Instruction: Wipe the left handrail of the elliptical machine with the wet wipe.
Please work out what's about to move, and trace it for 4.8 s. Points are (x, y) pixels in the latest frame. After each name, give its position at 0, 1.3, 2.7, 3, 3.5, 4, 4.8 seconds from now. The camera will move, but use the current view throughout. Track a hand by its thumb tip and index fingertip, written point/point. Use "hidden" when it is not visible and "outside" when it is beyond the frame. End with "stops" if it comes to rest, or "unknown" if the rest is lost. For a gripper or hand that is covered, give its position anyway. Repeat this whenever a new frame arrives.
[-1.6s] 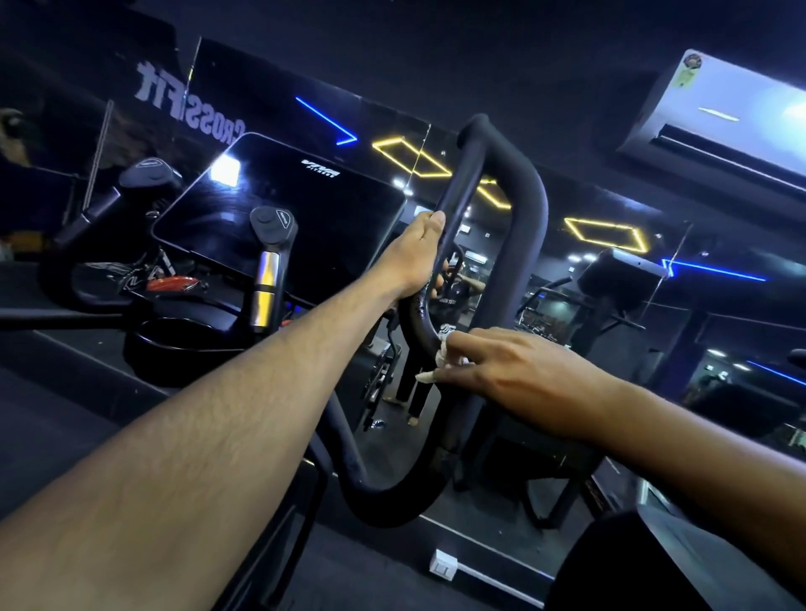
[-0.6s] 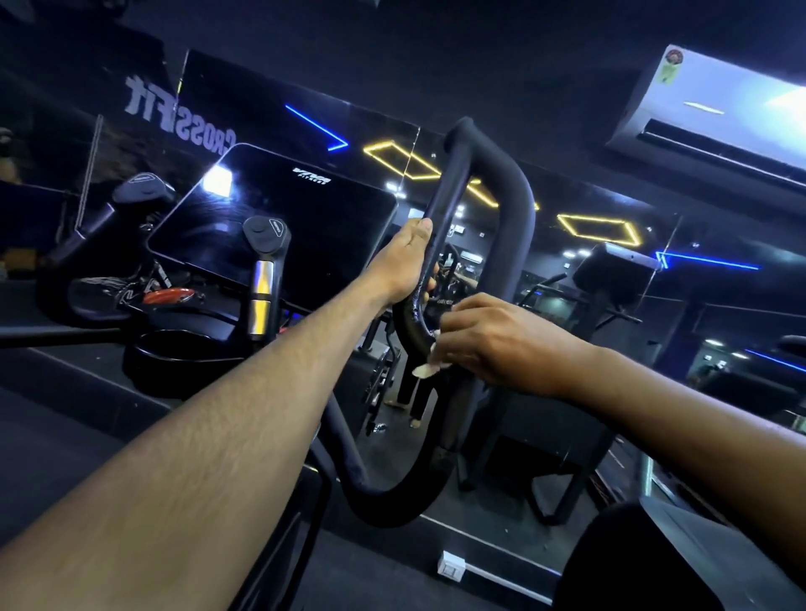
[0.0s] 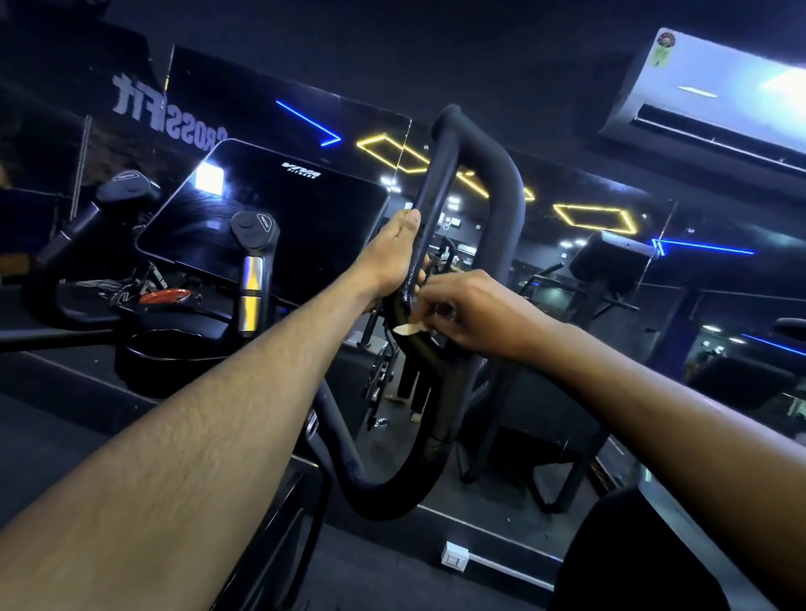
white wet wipe: (409, 329) hidden (397, 304) (395, 298) (395, 294) (398, 282) hidden
left hand: (416, 213)/(431, 235) (472, 449)/(453, 446) (467, 384)/(450, 362) (481, 367)/(464, 359) (483, 371)/(457, 361) (482, 368)/(457, 352) (481, 371)/(452, 354)
right hand: (433, 328)/(425, 330) (400, 375)/(394, 369) (409, 314)/(398, 313) (409, 303)/(403, 307) (409, 304)/(400, 307) (414, 283)/(405, 288) (375, 297)/(384, 298)

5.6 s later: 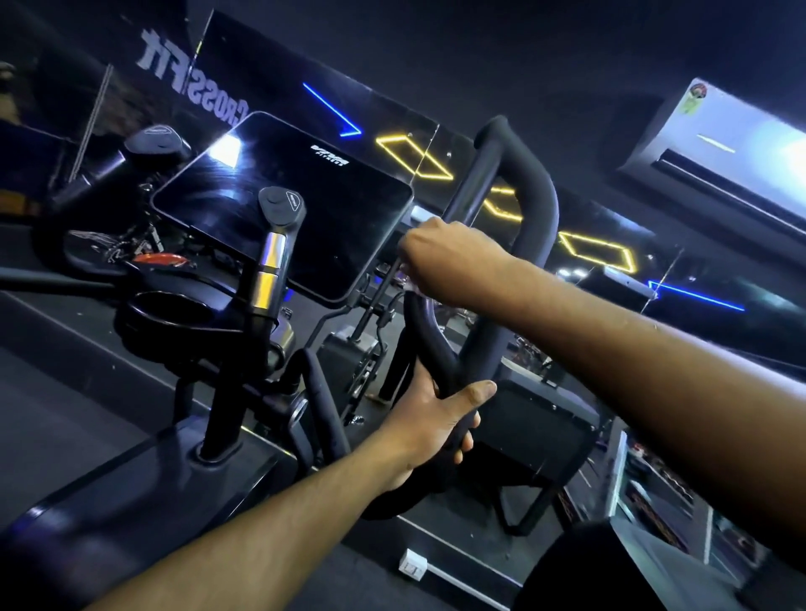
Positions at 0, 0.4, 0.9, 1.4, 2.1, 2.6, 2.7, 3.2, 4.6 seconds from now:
white wet wipe: hidden (411, 296) (431, 259) (445, 241) (463, 222) (478, 188) (476, 189) (472, 199) (490, 184)
left hand: (492, 386)/(463, 360) (450, 312)/(436, 301) (445, 315)/(431, 311) (454, 316)/(425, 308) (444, 309)/(432, 296) (427, 309)/(429, 294) (430, 304)/(432, 290) (446, 260)/(426, 244) (446, 264)/(433, 254)
right hand: (409, 272)/(412, 274) (406, 276)/(408, 273) (437, 246)/(432, 245) (455, 258)/(441, 249) (471, 227)/(465, 224) (488, 189)/(485, 199) (485, 194)/(480, 203) (488, 209)/(485, 213) (507, 170)/(516, 178)

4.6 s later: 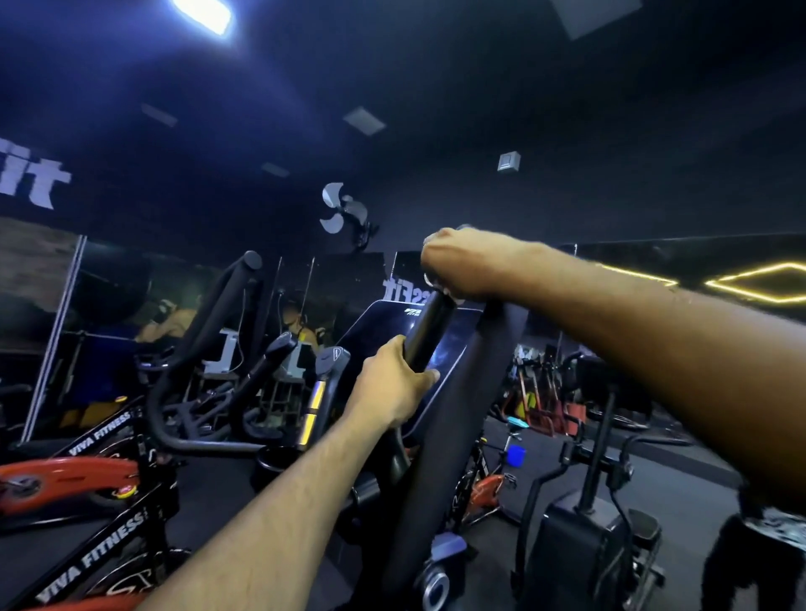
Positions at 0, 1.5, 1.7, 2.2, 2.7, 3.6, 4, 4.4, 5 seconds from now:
white wet wipe: (435, 282) hidden hidden (445, 240) (429, 303) hidden hidden hidden (367, 394)
left hand: (437, 371)/(419, 364) (350, 345)/(397, 347) (344, 347)/(389, 348) (358, 307)/(405, 306) (366, 311)/(404, 310) (351, 317)/(393, 319) (335, 334)/(380, 334) (335, 389)/(390, 386) (336, 390)/(393, 385)
right hand: (455, 264)/(451, 267) (419, 319)/(417, 319) (384, 359)/(384, 358) (449, 249)/(450, 248) (430, 303)/(430, 304) (422, 285)/(423, 295) (387, 356)/(384, 364) (370, 466)/(353, 479) (385, 416)/(378, 416)

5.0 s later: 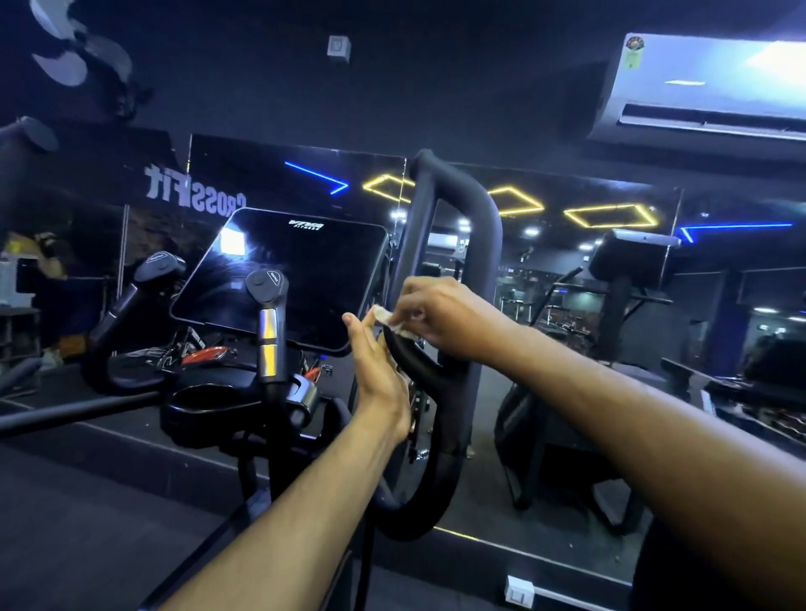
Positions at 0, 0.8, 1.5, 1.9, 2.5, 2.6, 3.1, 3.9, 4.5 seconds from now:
white wet wipe: (384, 316) (438, 278) (407, 152) (417, 153) (421, 149) (421, 150) (424, 147) (430, 141) hidden
left hand: (344, 317)/(379, 305) (415, 255)/(392, 243) (440, 232)/(423, 227) (434, 230)/(427, 230) (435, 231)/(425, 230) (435, 230)/(424, 229) (435, 232)/(417, 233) (424, 238)/(411, 235) (424, 239)/(408, 237)
right hand: (409, 333)/(401, 333) (459, 276)/(443, 272) (412, 151)/(405, 154) (421, 145)/(416, 157) (426, 153)/(410, 168) (426, 151)/(410, 163) (432, 147)/(415, 150) (426, 147)/(430, 138) (428, 163)/(417, 162)

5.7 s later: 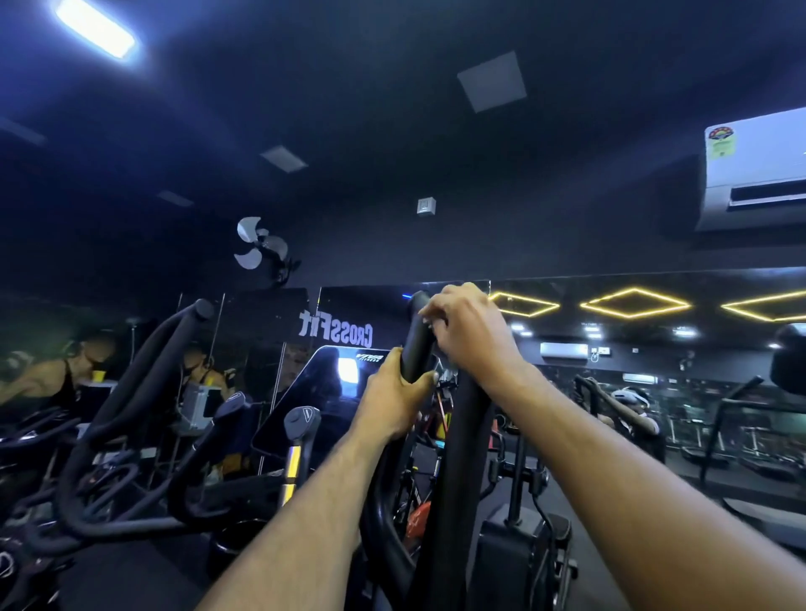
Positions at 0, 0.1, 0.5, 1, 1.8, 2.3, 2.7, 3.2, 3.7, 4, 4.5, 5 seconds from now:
white wet wipe: hidden hidden (444, 309) (432, 333) (445, 337) (450, 338) (449, 346) (470, 336) (463, 340) (487, 350) (469, 363) (475, 375)
right hand: (437, 313)/(425, 312) (430, 325)/(416, 326) (449, 303)/(449, 303) (448, 338)/(443, 341) (447, 345)/(450, 344) (452, 332)/(458, 331) (460, 350)/(455, 353) (482, 330)/(476, 331) (474, 341)/(467, 341) (498, 351)/(489, 345) (482, 359)/(474, 355) (486, 380)/(478, 372)

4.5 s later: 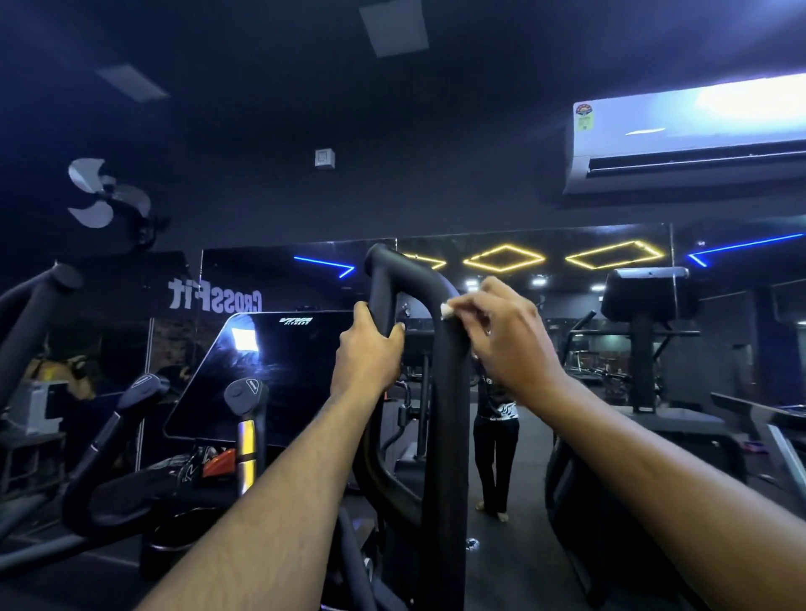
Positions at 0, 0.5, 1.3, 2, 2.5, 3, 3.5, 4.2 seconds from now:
white wet wipe: (447, 310) (455, 320) (433, 316) (428, 349) (425, 374) (426, 379) (434, 345) (442, 377)
right hand: (461, 305)/(450, 302) (467, 324)/(458, 317) (444, 320)/(440, 315) (433, 332)/(433, 332) (424, 365)/(416, 361) (437, 367)/(424, 370) (429, 347)/(423, 351) (429, 386)/(424, 382)

